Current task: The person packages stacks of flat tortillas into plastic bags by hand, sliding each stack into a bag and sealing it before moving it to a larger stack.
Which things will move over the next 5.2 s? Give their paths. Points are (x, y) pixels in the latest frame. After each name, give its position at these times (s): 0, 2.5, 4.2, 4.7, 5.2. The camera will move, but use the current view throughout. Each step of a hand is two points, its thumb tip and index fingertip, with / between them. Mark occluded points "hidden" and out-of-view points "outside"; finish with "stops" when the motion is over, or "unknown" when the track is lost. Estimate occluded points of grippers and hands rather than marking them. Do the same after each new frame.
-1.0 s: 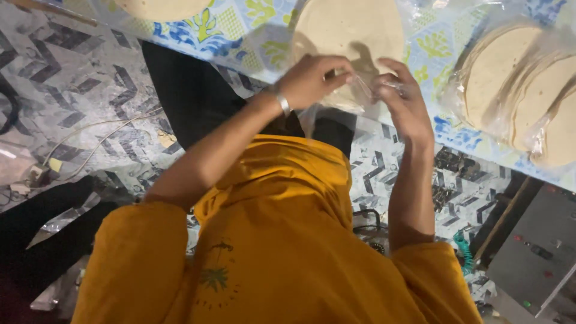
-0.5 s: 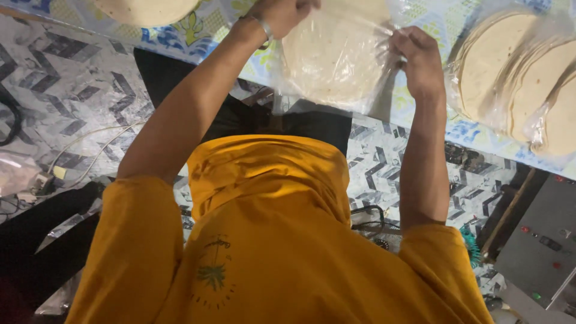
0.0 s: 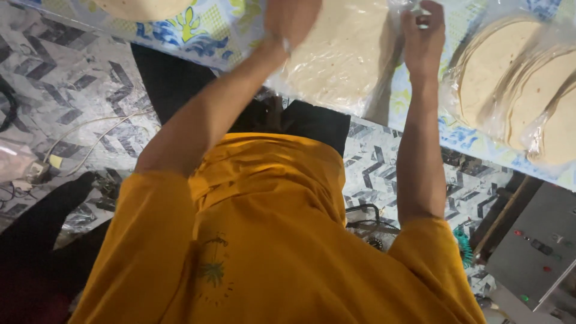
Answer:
stack of tortillas: (337, 50) (338, 70) (322, 45) stops
left hand: outside/(314, 10) (289, 16)/(294, 12) (334, 63)/(339, 25) (336, 62)/(341, 25) (349, 54)/(348, 15)
right hand: (404, 16)/(413, 10) (392, 76)/(385, 29) unknown

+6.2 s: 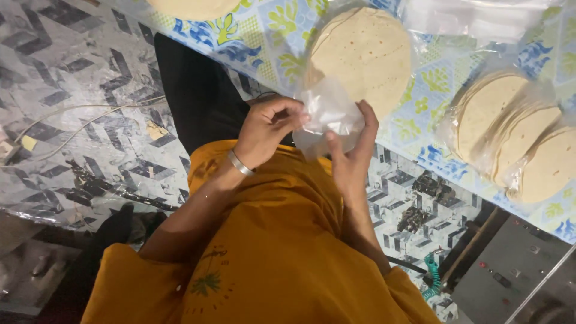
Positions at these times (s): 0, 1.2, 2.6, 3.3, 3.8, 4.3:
clear plastic bag: (326, 117) (264, 86) (291, 145) (294, 136) (303, 129) (307, 125)
left hand: (307, 120)/(303, 116) (220, 87)/(224, 82) (282, 131)/(278, 122) (292, 123)/(297, 109) (296, 116)/(297, 105) (302, 123)/(306, 106)

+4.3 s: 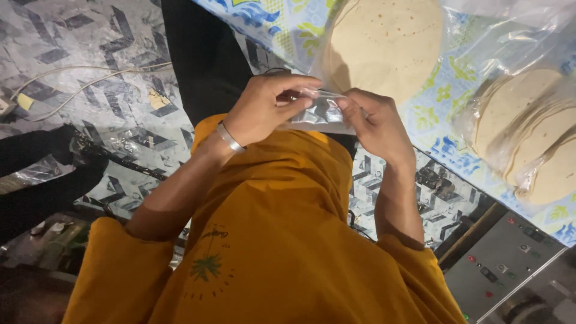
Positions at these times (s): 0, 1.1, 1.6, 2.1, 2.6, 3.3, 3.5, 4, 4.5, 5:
clear plastic bag: (320, 111) (310, 107) (306, 107) (307, 113) (340, 93) (356, 90) (348, 96) (351, 88) (356, 87) (342, 91)
left hand: (314, 107)/(320, 89) (306, 90)/(303, 93) (298, 95)/(305, 79) (303, 92)/(301, 88) (307, 112)/(315, 87) (299, 112)/(301, 105) (298, 111)/(296, 104) (293, 104)/(294, 103) (295, 103)/(296, 98) (312, 107)/(311, 110)
right hand: (339, 102)/(340, 110) (328, 94)/(324, 102) (333, 83)/(328, 90) (331, 91)/(331, 94) (381, 71)/(368, 75) (416, 67)/(400, 73) (416, 69)/(399, 75) (422, 71)/(405, 76) (416, 72)/(418, 63) (304, 124)/(316, 114)

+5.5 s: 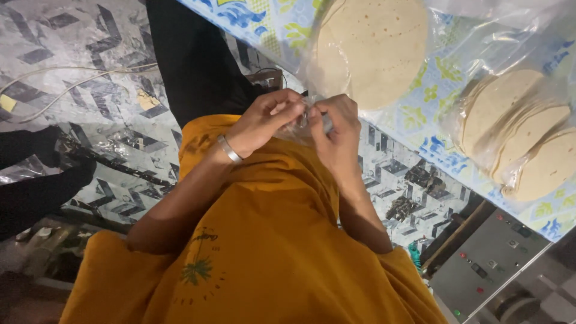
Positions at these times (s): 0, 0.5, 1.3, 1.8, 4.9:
clear plastic bag: (311, 103) (308, 101) (271, 149) (285, 128) (360, 66)
left hand: (299, 106)/(304, 110) (269, 82)/(273, 82) (301, 65)/(294, 60) (335, 43)/(324, 38) unknown
right hand: (315, 110)/(319, 112) (333, 107)/(332, 108) (450, 167)/(462, 139) (356, 117)/(351, 119) (430, 58)/(426, 58)

